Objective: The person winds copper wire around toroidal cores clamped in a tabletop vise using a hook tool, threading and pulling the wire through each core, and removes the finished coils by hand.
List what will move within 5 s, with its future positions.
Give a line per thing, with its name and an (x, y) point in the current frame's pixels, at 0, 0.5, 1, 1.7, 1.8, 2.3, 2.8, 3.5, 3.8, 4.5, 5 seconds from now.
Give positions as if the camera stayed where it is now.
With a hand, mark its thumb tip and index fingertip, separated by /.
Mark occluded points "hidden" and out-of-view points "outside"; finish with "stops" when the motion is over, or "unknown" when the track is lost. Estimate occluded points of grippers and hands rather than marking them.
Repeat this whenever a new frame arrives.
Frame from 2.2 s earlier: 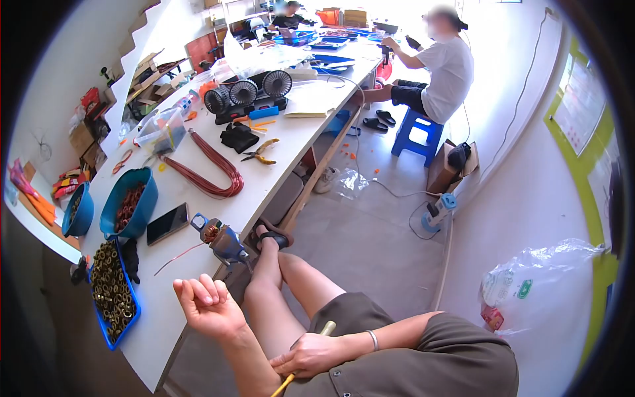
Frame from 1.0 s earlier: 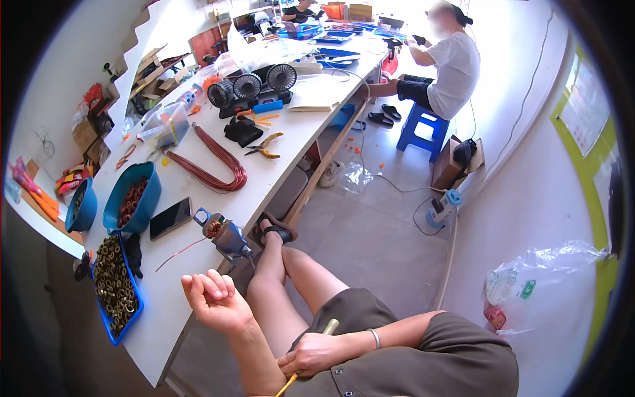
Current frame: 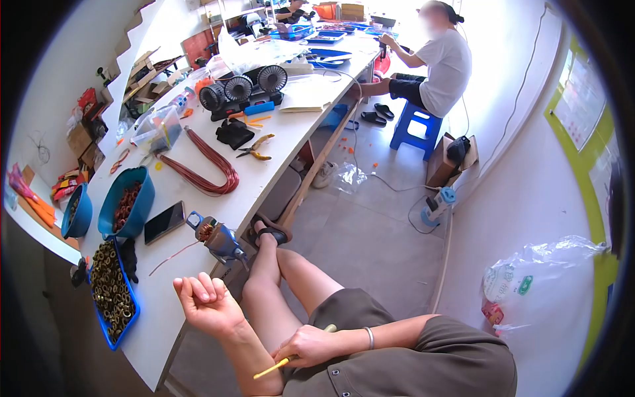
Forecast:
yellow hook tool with olive handle: (295, 356) (297, 364) (285, 351) (301, 305) (293, 302) (233, 253) (244, 265) (251, 276) (237, 250) (240, 262) (350, 302)
left hand: (181, 280)/(182, 283) (180, 281)/(179, 288) (185, 276)/(186, 268) (157, 217)/(167, 217) (165, 203)/(175, 203) (196, 195)/(205, 199) (182, 207)/(194, 209) (188, 207)/(196, 214) (198, 208)/(208, 216) (254, 252)/(248, 249) (356, 294)/(352, 290)
right hand: (287, 365)/(280, 361) (291, 372)/(284, 369) (277, 360)/(277, 365) (297, 313)/(292, 312) (293, 311)/(285, 306) (232, 247)/(228, 261) (247, 270)/(245, 277) (254, 279)/(246, 287) (239, 250)/(236, 262) (253, 268)/(251, 274) (359, 300)/(358, 302)

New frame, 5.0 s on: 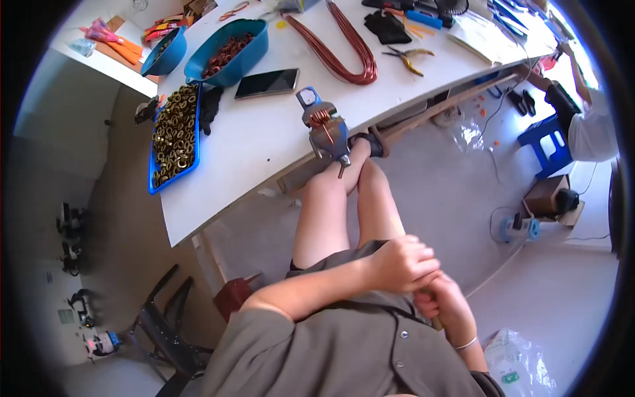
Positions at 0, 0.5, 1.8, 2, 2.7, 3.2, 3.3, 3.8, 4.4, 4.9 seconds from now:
yellow hook tool with olive handle: (415, 278) (371, 157) (343, 170) (349, 187) (347, 262) (368, 233) (314, 291) (369, 234) (351, 251) (395, 217)
copper-wound toroidal coil: (319, 118) (319, 118) (319, 118) (319, 118) (319, 118) (317, 116) (318, 116) (323, 117) (317, 118) (301, 115)
metal vise handle: (342, 169) (342, 169) (342, 169) (342, 169) (342, 169) (342, 169) (342, 169) (353, 165) (356, 161) (356, 161)
left hand: (427, 277)/(426, 269) (312, 137)/(306, 111) (302, 104)/(305, 80) (368, 160)/(363, 168) (314, 123)/(313, 103) (321, 126)/(326, 99) (322, 126)/(327, 101) (320, 123)/(331, 110) (318, 125)/(323, 104) (302, 124)/(294, 104)
right hand: (422, 281)/(421, 282) (352, 181)/(349, 159) (352, 173)/(335, 178) (356, 179)/(359, 203) (346, 272)/(342, 275) (369, 232)/(358, 241) (322, 308)/(314, 297) (364, 231)/(364, 240) (345, 256)/(346, 261) (388, 219)/(389, 227)

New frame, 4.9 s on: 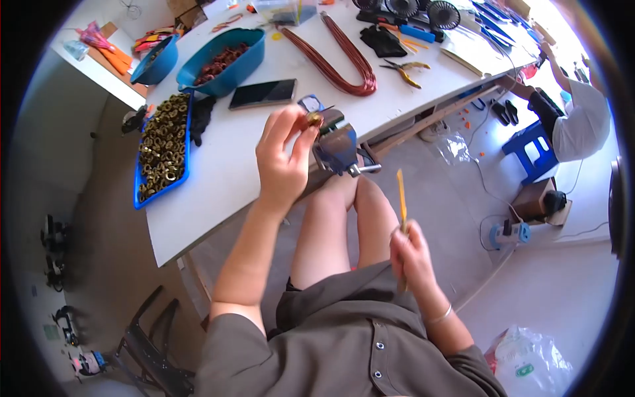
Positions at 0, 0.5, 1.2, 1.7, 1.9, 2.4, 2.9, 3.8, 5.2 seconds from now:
yellow hook tool with olive handle: (404, 227) (401, 228) (390, 233) (399, 294) (410, 301) (418, 294) (430, 262) (429, 272) (423, 254)
copper-wound toroidal coil: (311, 120) (356, 239) (362, 255) (374, 267) (390, 272) (396, 274) (391, 267) (393, 259) (396, 253)
left hand: (312, 130)/(305, 107) (360, 252)/(355, 222) (370, 263)/(369, 236) (373, 271)/(385, 259) (388, 278)/(402, 271) (397, 281)/(408, 278) (392, 274)/(389, 270) (394, 269)/(389, 266) (399, 262)/(397, 257)
right hand: (397, 230)/(398, 238) (374, 231)/(378, 226) (373, 238)/(381, 236) (395, 280)/(381, 275) (396, 280)/(397, 281) (411, 272)/(412, 268) (410, 257)/(404, 263) (403, 262)/(406, 256) (415, 246)/(404, 246)

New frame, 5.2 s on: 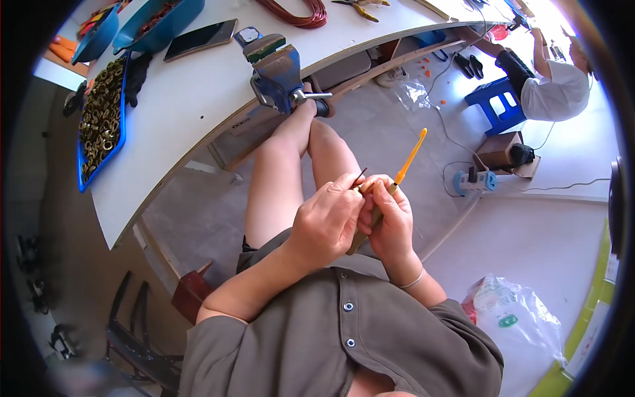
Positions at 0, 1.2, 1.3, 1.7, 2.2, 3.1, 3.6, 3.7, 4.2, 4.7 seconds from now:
yellow hook tool with olive handle: (390, 192) (362, 205) (361, 205) (342, 199) (351, 190) (322, 137) (292, 152) (329, 122) (357, 66) (344, 94)
copper-wound toroidal coil: (357, 192) (139, 18) hidden hidden hidden hidden hidden hidden hidden hidden
bare brass-colored toroidal core: hidden hidden hidden (88, 145) (122, 102) (263, 46) (269, 47) stops
metal vise handle: (314, 95) (314, 95) (314, 95) (314, 95) (314, 95) (303, 102) (263, 79) (309, 81) (306, 72) (311, 98)
left hand: (362, 202)/(359, 195) (152, 15)/(149, 14) (148, 46)/(145, 41) (94, 144)/(87, 138) (118, 107)/(109, 103) (249, 49)/(245, 39) (258, 53)/(260, 43) (256, 56)/(255, 41) (253, 54)/(255, 45) (278, 33)/(297, 17)
right hand: (379, 182)/(366, 183) (346, 195)/(342, 197) (344, 198)/(340, 199) (329, 193)/(336, 205) (329, 189)/(333, 192) (321, 137)/(317, 133) (290, 138)/(288, 129) (321, 114)/(321, 104) (320, 58)/(329, 49) (332, 80)/(327, 97)

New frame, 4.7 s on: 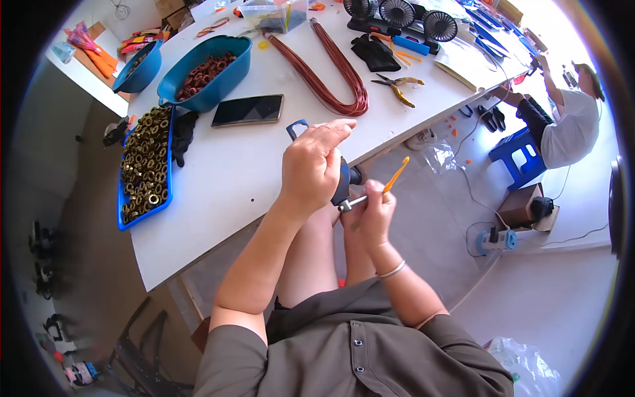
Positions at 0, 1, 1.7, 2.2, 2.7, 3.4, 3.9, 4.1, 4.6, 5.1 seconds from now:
yellow hook tool with olive handle: (382, 194) (409, 318) (416, 289) (382, 289) (459, 239) (475, 187) (350, 284) (356, 302) stops
single copper wire strand: hidden (391, 222) (349, 258) (325, 278) (360, 324) (358, 305) (315, 277) (328, 294) stops
left hand: (330, 143)/(347, 127) (225, 156)/(253, 150) (336, 264)/(344, 254) (266, 256)/(250, 212) (303, 268)/(306, 239) (303, 262)/(310, 237) (289, 263)/(294, 237) (259, 291)/(258, 274) (252, 333)/(253, 330) (252, 343)/(258, 343)
right hand: (372, 179)/(366, 195) (385, 310)/(385, 301) (396, 288)/(391, 281) (359, 288)/(351, 281) (447, 223)/(434, 222) (464, 157)/(463, 159) (331, 294)/(324, 281) (341, 304)/(330, 293) (335, 308)/(323, 298) (340, 307)/(328, 298)

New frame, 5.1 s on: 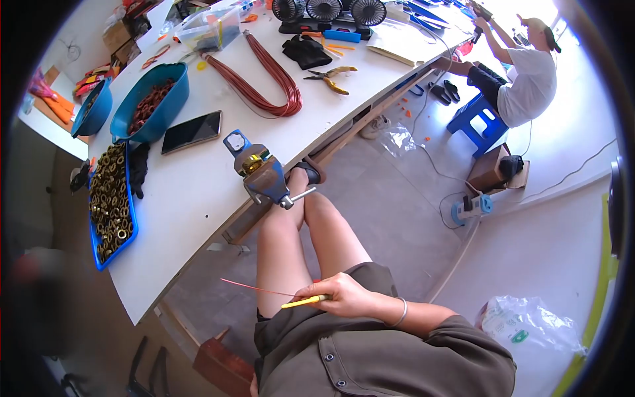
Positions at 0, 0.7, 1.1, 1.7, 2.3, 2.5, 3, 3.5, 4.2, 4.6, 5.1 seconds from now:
yellow hook tool with olive handle: (322, 298) (346, 290) (351, 280) (349, 202) (297, 197) (285, 222) (257, 114) (328, 207) (300, 195) (296, 213) (401, 319)
single copper wire strand: (292, 295) (314, 280) (306, 266) (308, 189) (265, 179) (251, 189) (242, 153) (270, 148) (282, 151) (293, 149) (317, 245)
left hand: (248, 359)/(255, 358) (256, 284)/(226, 242) (275, 252)/(255, 213) (229, 177)/(222, 162) (239, 185)/(235, 175) (249, 191)/(241, 184) (257, 188)/(257, 194) (260, 189)/(248, 186) (259, 190)/(252, 189) (260, 199)/(256, 189) (256, 202)/(242, 180)
right hand: (311, 304)/(296, 297) (330, 292)/(316, 281) (341, 279)/(324, 270) (331, 205)/(329, 196) (285, 196)/(274, 178) (267, 216)/(257, 195) (244, 147)/(261, 137) (327, 217)/(336, 212) (296, 207)/(304, 208) (290, 218)/(296, 226) (397, 327)/(404, 334)

